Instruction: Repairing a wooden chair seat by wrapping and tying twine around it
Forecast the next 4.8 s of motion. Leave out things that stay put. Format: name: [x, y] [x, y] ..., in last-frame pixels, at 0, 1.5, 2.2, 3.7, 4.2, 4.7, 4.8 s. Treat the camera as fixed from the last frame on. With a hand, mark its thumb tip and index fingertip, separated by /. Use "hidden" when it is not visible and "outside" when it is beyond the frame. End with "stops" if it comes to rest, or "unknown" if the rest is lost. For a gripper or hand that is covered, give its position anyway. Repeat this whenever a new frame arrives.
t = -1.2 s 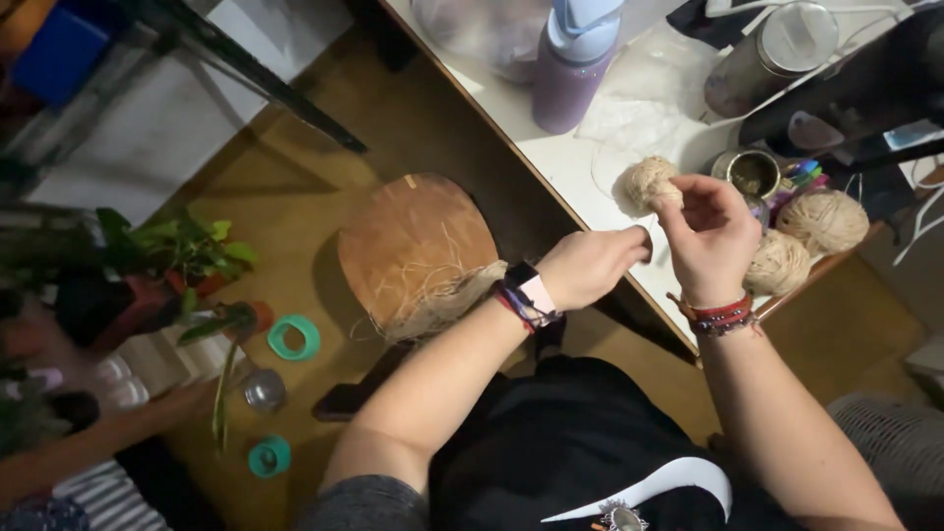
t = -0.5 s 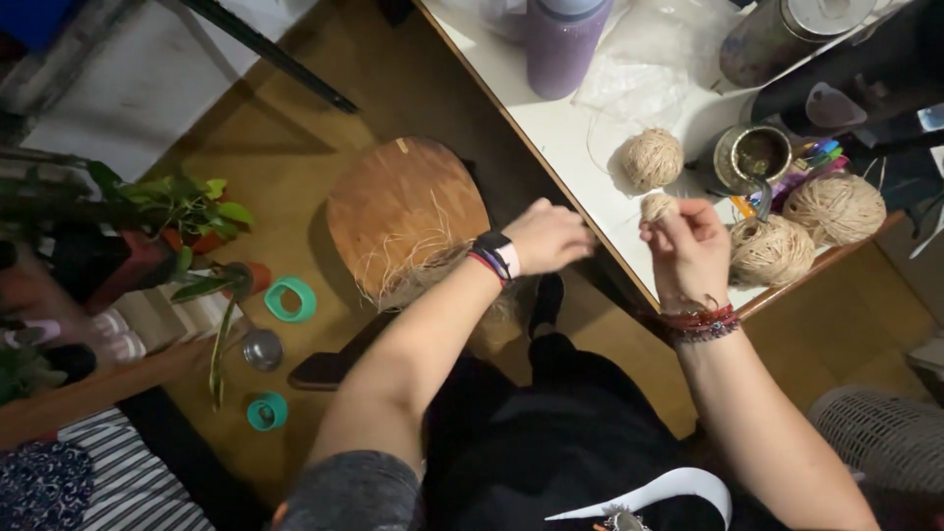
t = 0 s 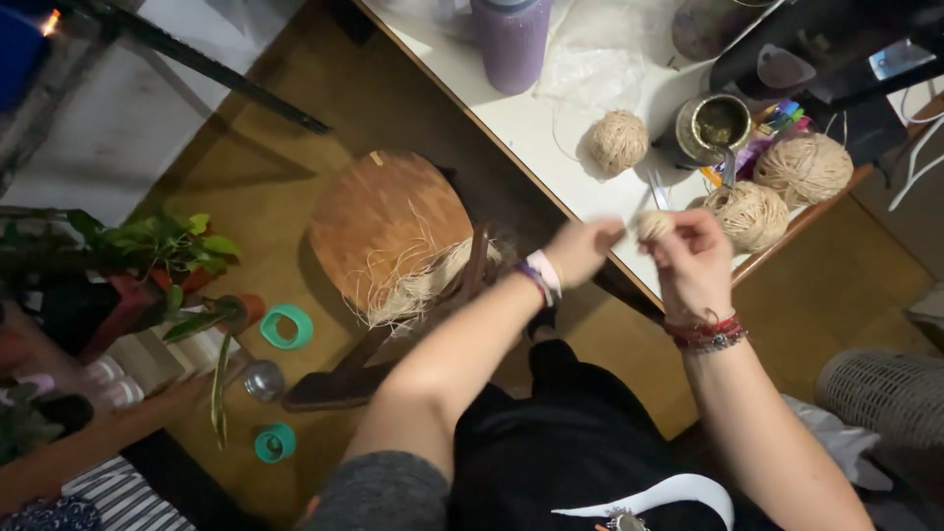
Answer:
small beige twine ball: [655, 227] [363, 462] [206, 428] [396, 280] [375, 278] [354, 336] [360, 328]
left hand: [625, 242]/[629, 240] [346, 485]/[356, 476] [176, 421]/[186, 426] [356, 329]/[359, 334] [360, 318]/[367, 325] [362, 310]/[378, 309] [366, 311]/[382, 306]
right hand: [650, 230]/[659, 222] [360, 469]/[358, 442] [206, 435]/[204, 409] [388, 283]/[399, 271] [367, 282]/[377, 270] [351, 336]/[351, 322] [359, 327]/[362, 308]

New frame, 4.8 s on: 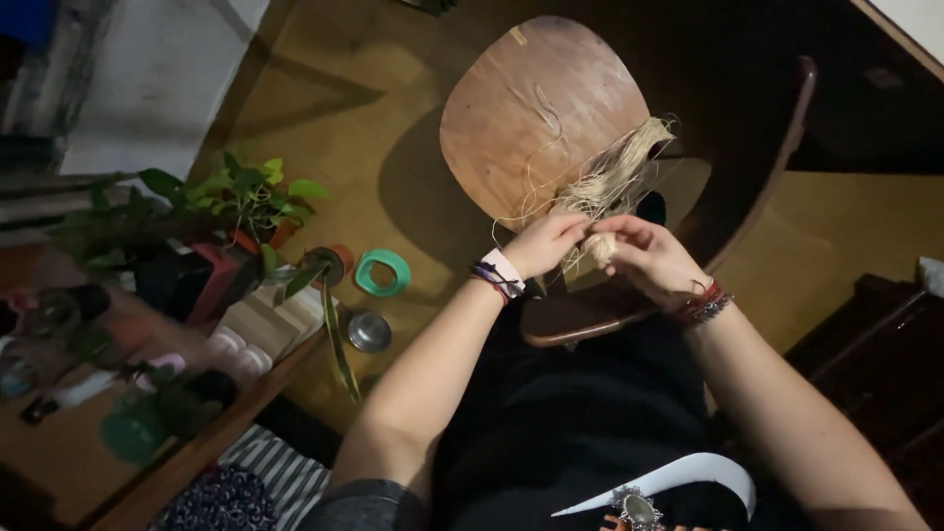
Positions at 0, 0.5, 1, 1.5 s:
small beige twine ball: [600, 249] [632, 256] [648, 279] [641, 279]
left hand: [582, 231]/[596, 223] [574, 262]/[574, 232] [541, 246]/[543, 223] [570, 264]/[566, 257]
right hand: [604, 248]/[594, 226] [634, 256]/[636, 239] [653, 279]/[655, 261] [644, 281]/[647, 262]

